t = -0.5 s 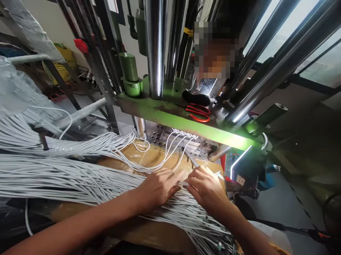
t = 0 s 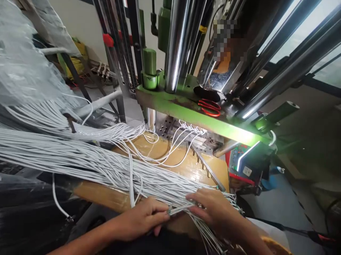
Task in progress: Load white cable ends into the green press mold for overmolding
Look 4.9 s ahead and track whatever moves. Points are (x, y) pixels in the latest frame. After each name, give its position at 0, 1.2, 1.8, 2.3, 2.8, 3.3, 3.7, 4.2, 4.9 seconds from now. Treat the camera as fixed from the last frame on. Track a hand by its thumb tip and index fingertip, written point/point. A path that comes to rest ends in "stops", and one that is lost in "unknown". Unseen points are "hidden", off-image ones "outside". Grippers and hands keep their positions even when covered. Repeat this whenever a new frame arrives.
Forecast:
metal jig bar with pegs: (208, 169) (196, 174) (194, 173) (193, 173) (196, 171) (198, 172) stops
bunch of white cables with green connectors: (160, 211) (172, 201) (179, 197) (177, 199) (172, 178) (176, 181) (176, 181) (170, 166) (174, 172)
left hand: (175, 217)/(163, 234) (182, 198)/(192, 198) (186, 195)/(195, 196) (185, 194)/(195, 195) (187, 170)/(187, 174) (185, 180)/(191, 184) (184, 178)/(190, 181) (184, 164)/(181, 172) (185, 167)/(187, 172)
right hand: (188, 209)/(183, 203) (199, 192)/(196, 186) (195, 193)/(196, 175) (194, 194)/(195, 177) (191, 190)/(194, 175) stops

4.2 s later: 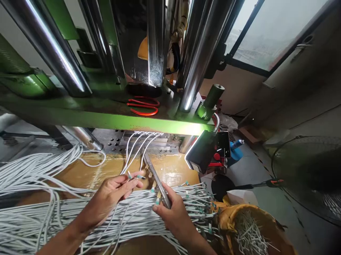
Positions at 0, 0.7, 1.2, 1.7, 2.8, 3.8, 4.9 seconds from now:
metal jig bar with pegs: (158, 181) (158, 181) (158, 182) (160, 183) (167, 188) stops
bunch of white cables with molded ends: (136, 150) (136, 150) (136, 150) (136, 150) (136, 146) (137, 145) (126, 142)
bunch of white cables with green connectors: (121, 190) (131, 193) (132, 193) (129, 191) (134, 204) stops
left hand: (138, 181)/(139, 190) (143, 181)/(149, 185) (145, 180)/(151, 182) (143, 174)/(147, 173) (144, 158)/(142, 140) (142, 149)/(143, 145) (125, 144)/(132, 148)

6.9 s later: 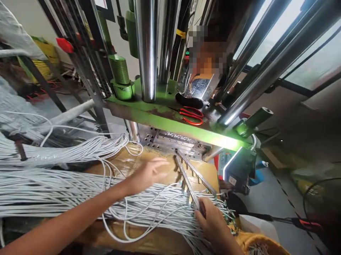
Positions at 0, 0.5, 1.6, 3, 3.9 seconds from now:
bunch of white cables with green connectors: (163, 200) (163, 200) (165, 191) (164, 158) (164, 159)
left hand: (164, 173)/(166, 159) (144, 161)/(149, 162) (169, 175)/(174, 177) (170, 136)/(166, 132) (171, 138)/(173, 138)
right hand: (197, 210)/(194, 204) (194, 205)/(196, 192) (186, 204)/(188, 191) unknown

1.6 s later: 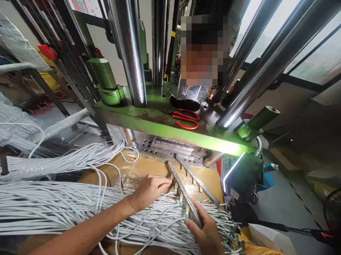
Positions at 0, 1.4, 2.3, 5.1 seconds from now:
bunch of white cables with green connectors: (163, 202) (163, 164) (163, 166) (159, 167)
left hand: (167, 184)/(173, 186) (169, 140)/(165, 136) (170, 142)/(173, 143) unknown

